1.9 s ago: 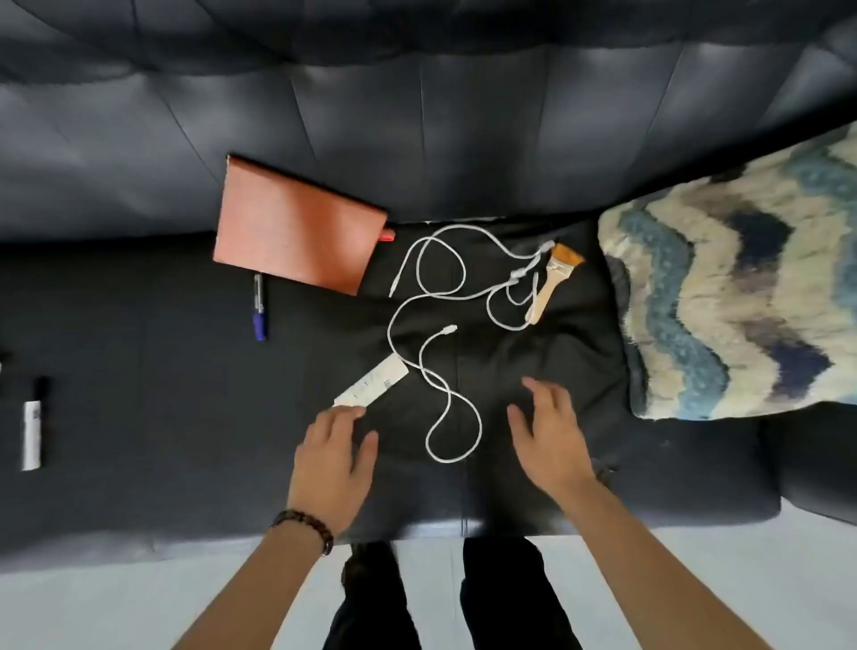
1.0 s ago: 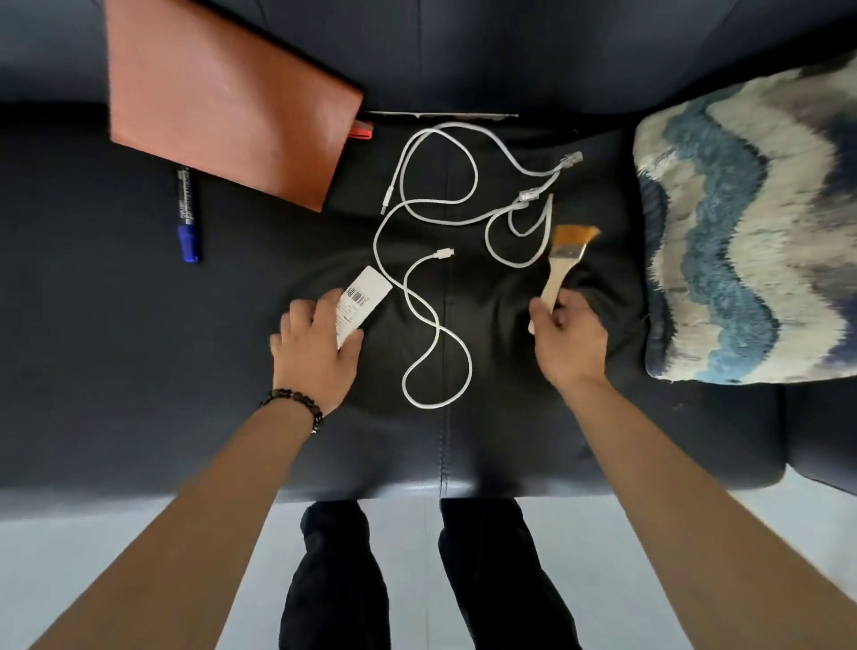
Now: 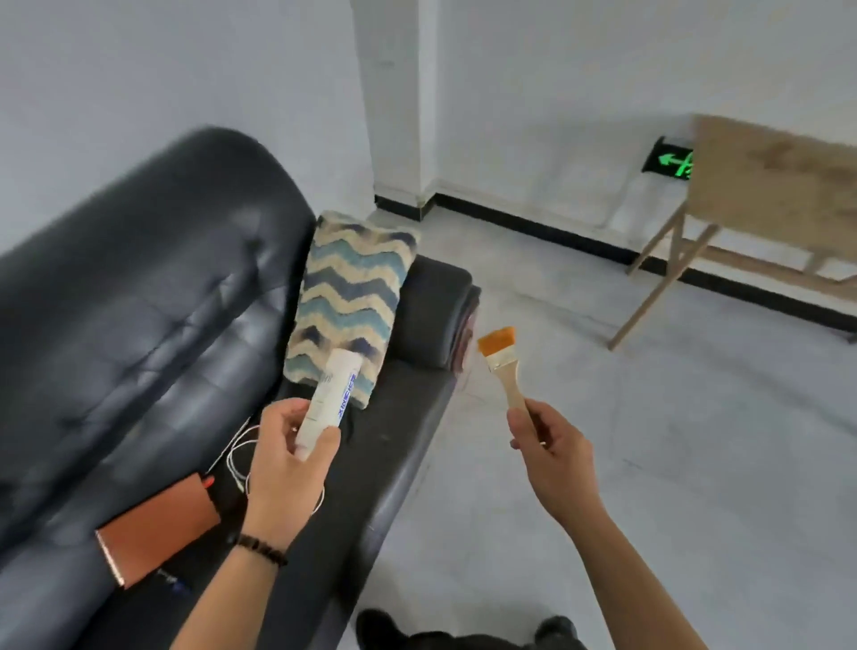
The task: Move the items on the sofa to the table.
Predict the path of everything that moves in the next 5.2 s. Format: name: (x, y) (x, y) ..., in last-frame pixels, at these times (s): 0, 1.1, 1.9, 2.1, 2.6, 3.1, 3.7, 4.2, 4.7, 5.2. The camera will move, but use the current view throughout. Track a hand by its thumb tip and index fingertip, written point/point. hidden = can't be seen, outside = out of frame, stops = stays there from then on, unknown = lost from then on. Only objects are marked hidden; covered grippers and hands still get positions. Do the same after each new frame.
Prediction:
white spray bottle: (328, 402) outside outside outside outside outside outside outside hidden hidden
wooden paintbrush with orange bristles: (509, 378) outside outside outside outside outside outside outside hidden hidden
left hand: (334, 434)/(317, 411) outside outside outside outside outside outside outside outside outside
right hand: (511, 410)/(504, 415) outside outside outside outside outside outside outside outside outside

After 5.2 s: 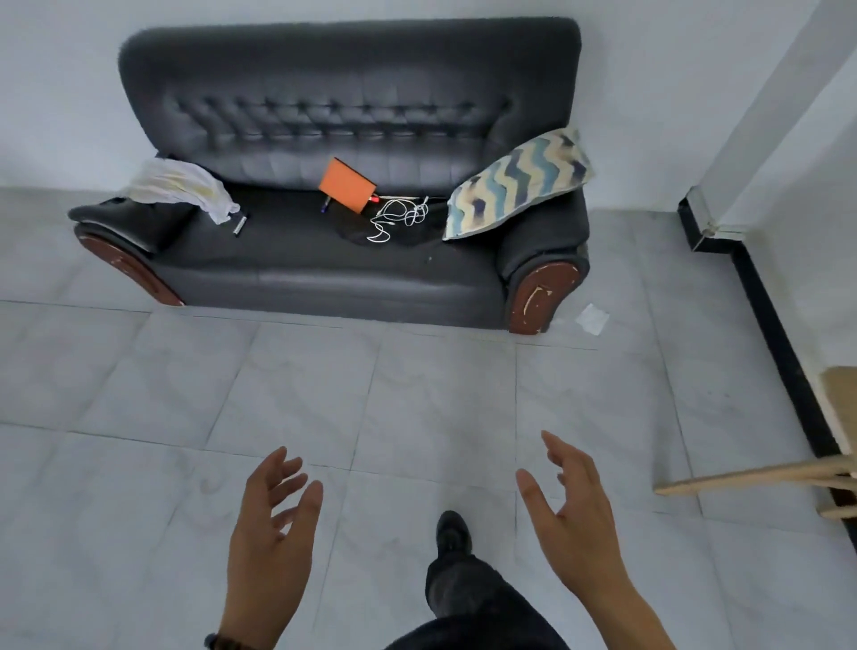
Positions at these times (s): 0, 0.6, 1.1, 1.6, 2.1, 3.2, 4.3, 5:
brown leather notebook: (347, 185) (347, 185) (347, 185) (347, 185) (347, 185) (307, 72) (442, 127) (854, 436)
tangled white cable: (396, 216) (396, 216) (396, 216) (396, 216) (396, 216) (376, 127) (420, 256) outside
left hand: (315, 489)/(291, 452) (275, 215)/(258, 200) (307, 113)/(298, 102) (329, 142)/(327, 141) (351, 179)/(337, 175) (300, 85)/(296, 87) (417, 113)/(420, 114) (835, 398)/(798, 393)
right hand: (519, 476)/(541, 437) (389, 209)/(397, 192) (372, 120)/(378, 110) (368, 142)/(374, 141) (378, 202)/(395, 197) (380, 114)/(385, 111) (429, 224)/(413, 233) outside

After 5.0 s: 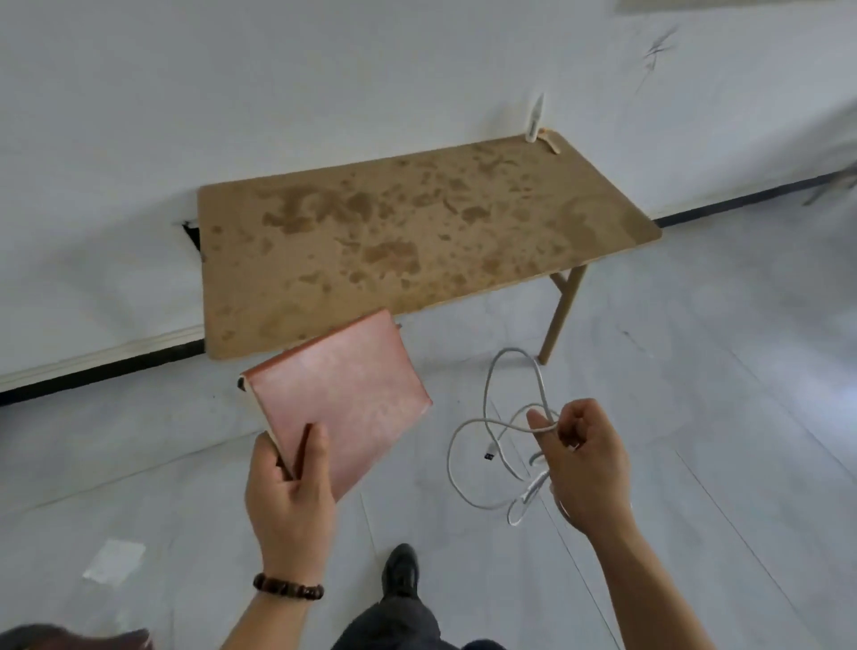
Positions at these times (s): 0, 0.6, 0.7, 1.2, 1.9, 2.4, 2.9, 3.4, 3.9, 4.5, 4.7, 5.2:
brown leather notebook: (337, 401) (513, 187) (518, 158) (512, 127) (519, 155) (514, 169) (514, 169) (514, 169) (514, 169) hidden hidden hidden
tangled white cable: (506, 440) (603, 242) (608, 206) (594, 148) (576, 148) (534, 173) (538, 162) (535, 165) (535, 165) hidden hidden hidden
left hand: (320, 427)/(313, 447) (518, 169)/(506, 180) (527, 139)/(515, 155) (515, 109)/(510, 127) (529, 167)/(534, 146) (526, 183)/(507, 173) (518, 164)/(503, 165) (554, 147)/(524, 153) (729, 273)/(714, 291) outside outside unknown
right hand: (535, 413)/(561, 434) (638, 194)/(654, 206) (640, 160)/(654, 172) (616, 99)/(630, 104) (593, 100)/(607, 101) (540, 133)/(542, 127) (545, 111)/(532, 106) (626, 122)/(614, 120) (656, 184)/(617, 193) (698, 403)/(642, 391) (652, 491)/(590, 478) outside

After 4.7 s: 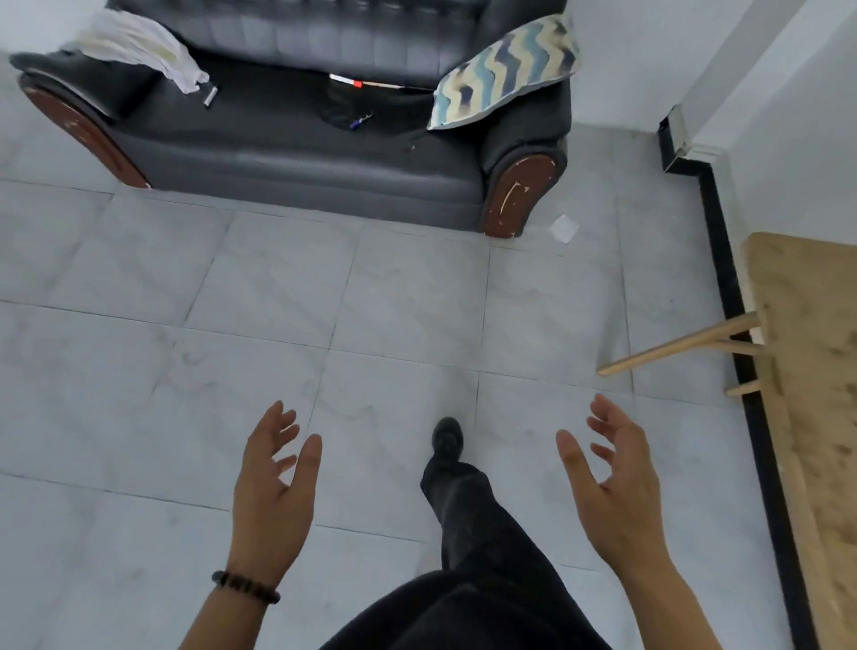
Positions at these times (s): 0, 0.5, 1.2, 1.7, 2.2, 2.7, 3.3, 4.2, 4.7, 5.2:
red-capped white marker: (345, 80) (345, 80) (345, 80) (345, 80) (345, 80) (345, 84) (299, 20) outside outside (357, 7)
blue marker: (360, 121) (360, 121) (360, 121) (360, 121) (360, 121) (363, 120) (350, 61) outside (173, 43) (280, 201)
left hand: (314, 440)/(283, 402) (255, 132)/(227, 122) outside outside (331, 63)/(330, 56) (347, 91)/(344, 86) (300, 30)/(298, 34) outside outside (352, 52)/(379, 38)
right hand: (564, 439)/(593, 398) (426, 123)/(447, 104) outside outside (347, 93)/(370, 92) (355, 124)/(362, 122) (347, 62)/(361, 61) outside (190, 46)/(195, 41) (290, 192)/(300, 199)

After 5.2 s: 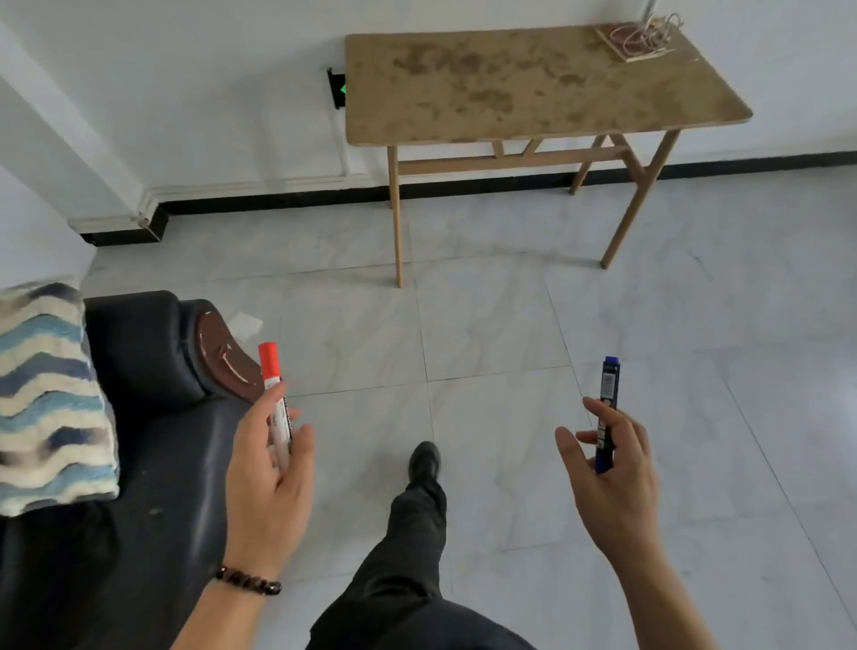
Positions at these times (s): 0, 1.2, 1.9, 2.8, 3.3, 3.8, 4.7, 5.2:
red-capped white marker: (276, 405) outside (581, 21) (593, 34) (593, 36) (593, 36) (593, 36) hidden
blue marker: (607, 413) (700, 13) (628, 29) (603, 41) (603, 41) (603, 41) (603, 41) hidden
left hand: (309, 430)/(289, 388) outside (589, 38)/(583, 18) (603, 50)/(591, 32) (591, 40)/(590, 33) outside (595, 51)/(569, 50) (721, 237)/(723, 261)
right hand: (562, 433)/(583, 401) (677, 17)/(689, 1) (632, 24)/(623, 23) (615, 59)/(615, 44) (608, 50)/(611, 39) outside (649, 11)/outside (617, 95)/(579, 84)

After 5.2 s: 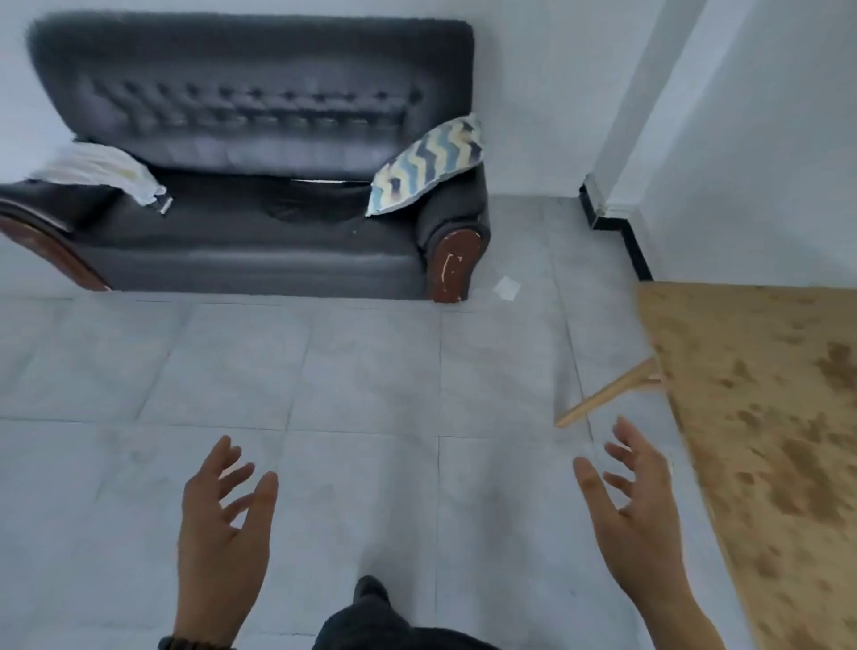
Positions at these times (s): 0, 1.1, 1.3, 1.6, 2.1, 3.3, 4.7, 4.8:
black-capped white marker: (166, 205) (166, 205) (166, 205) (166, 205) (166, 205) (169, 202) (2, 34) outside
left hand: (268, 476)/(228, 435) (28, 172)/outside (7, 154)/outside outside outside (143, 199)/(151, 195) outside outside
right hand: (581, 465)/(613, 420) (172, 129)/(182, 113) (144, 120)/(150, 101) (100, 80)/(107, 61) (72, 70)/(85, 58) (156, 210)/(170, 204) outside outside

